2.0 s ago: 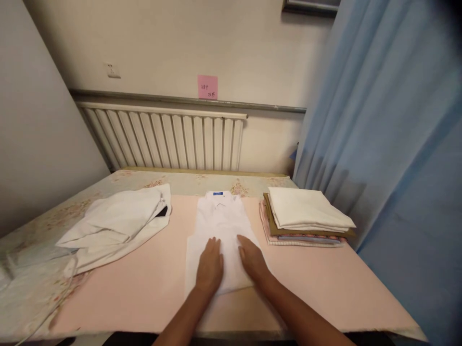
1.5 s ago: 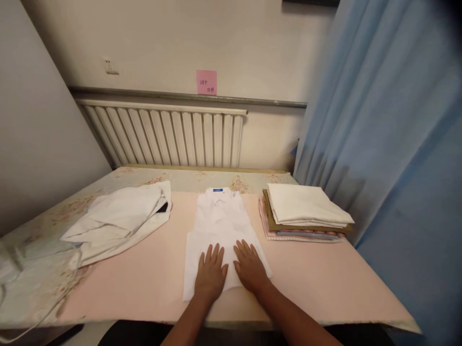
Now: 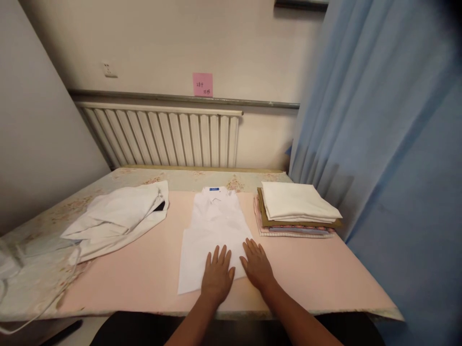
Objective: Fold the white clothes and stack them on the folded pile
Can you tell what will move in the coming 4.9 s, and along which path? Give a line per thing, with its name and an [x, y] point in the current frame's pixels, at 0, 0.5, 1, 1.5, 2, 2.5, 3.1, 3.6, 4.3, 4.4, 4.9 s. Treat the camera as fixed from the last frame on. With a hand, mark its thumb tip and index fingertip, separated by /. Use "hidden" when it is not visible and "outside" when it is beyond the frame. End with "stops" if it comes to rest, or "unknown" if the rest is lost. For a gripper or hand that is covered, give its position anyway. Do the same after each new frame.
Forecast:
left hand: [231, 267]/[231, 250] [222, 269]/[222, 251] [203, 262]/[201, 247] stops

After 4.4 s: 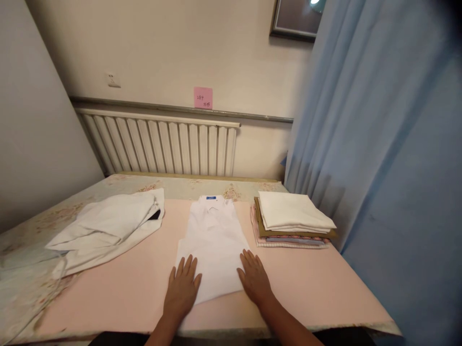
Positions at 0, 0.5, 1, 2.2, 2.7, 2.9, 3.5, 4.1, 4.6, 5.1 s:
white collared shirt with blue label: [214, 248] [214, 248] [214, 248] [214, 248] [214, 248] [213, 248] [214, 258] [215, 264] stops
left hand: [198, 275]/[196, 259] [197, 275]/[196, 260] [222, 275]/[225, 259] [200, 287]/[202, 268] [175, 304]/[192, 289] [176, 301]/[193, 286] [165, 320]/[187, 300] [198, 287]/[205, 271] [216, 271]/[217, 255] [215, 271]/[216, 255]

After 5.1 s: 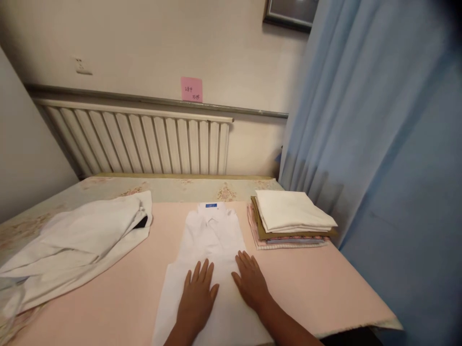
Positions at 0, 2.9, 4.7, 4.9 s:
right hand: [234, 272]/[235, 256] [204, 206]/[207, 206] [202, 213]/[200, 208] [200, 216]/[197, 210]

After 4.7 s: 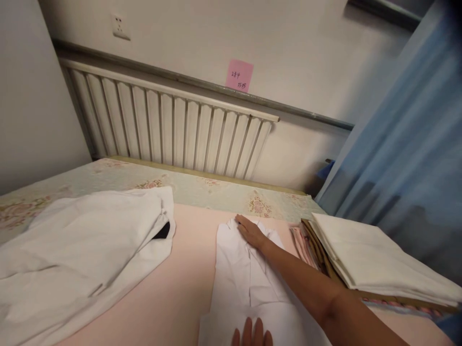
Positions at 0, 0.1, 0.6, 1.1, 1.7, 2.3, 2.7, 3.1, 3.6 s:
white collared shirt with blue label: [256, 306] [256, 306] [256, 306] [256, 306] [256, 306] [256, 306] [256, 306] [256, 306] [251, 331]
right hand: [239, 227]/[234, 220] [237, 231]/[231, 222] [243, 229]/[242, 221] [265, 269]/[258, 251] outside/[299, 335] outside outside outside outside

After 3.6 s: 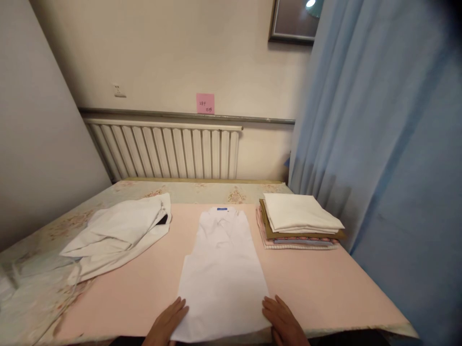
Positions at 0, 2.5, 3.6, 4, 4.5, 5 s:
white collared shirt with blue label: [222, 271] [230, 280] [229, 266] stops
left hand: [171, 329]/[187, 308] [185, 273]/[187, 271] [198, 248]/[199, 244] [228, 272]/[231, 259] [219, 276]/[216, 259] [204, 284]/[204, 269]
right hand: [277, 324]/[261, 310] [281, 266]/[281, 276] [255, 240]/[253, 236] [234, 274]/[229, 261] [249, 277]/[248, 261] [255, 279]/[253, 264]

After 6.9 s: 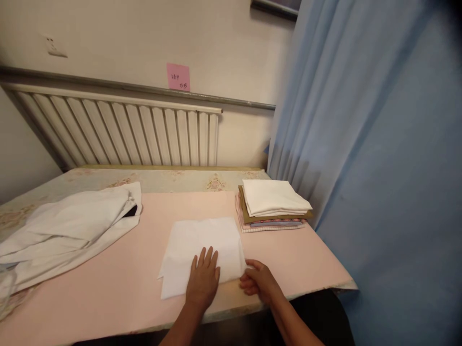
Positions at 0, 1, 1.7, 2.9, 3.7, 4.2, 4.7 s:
left hand: [215, 267]/[218, 251] [215, 269]/[217, 253] [187, 276]/[187, 260] [169, 290]/[165, 297] [168, 290]/[167, 295] [166, 278]/[162, 280] unknown
right hand: [245, 271]/[245, 262] [246, 272]/[249, 275] [247, 273]/[249, 278] [231, 259]/[228, 247] stops

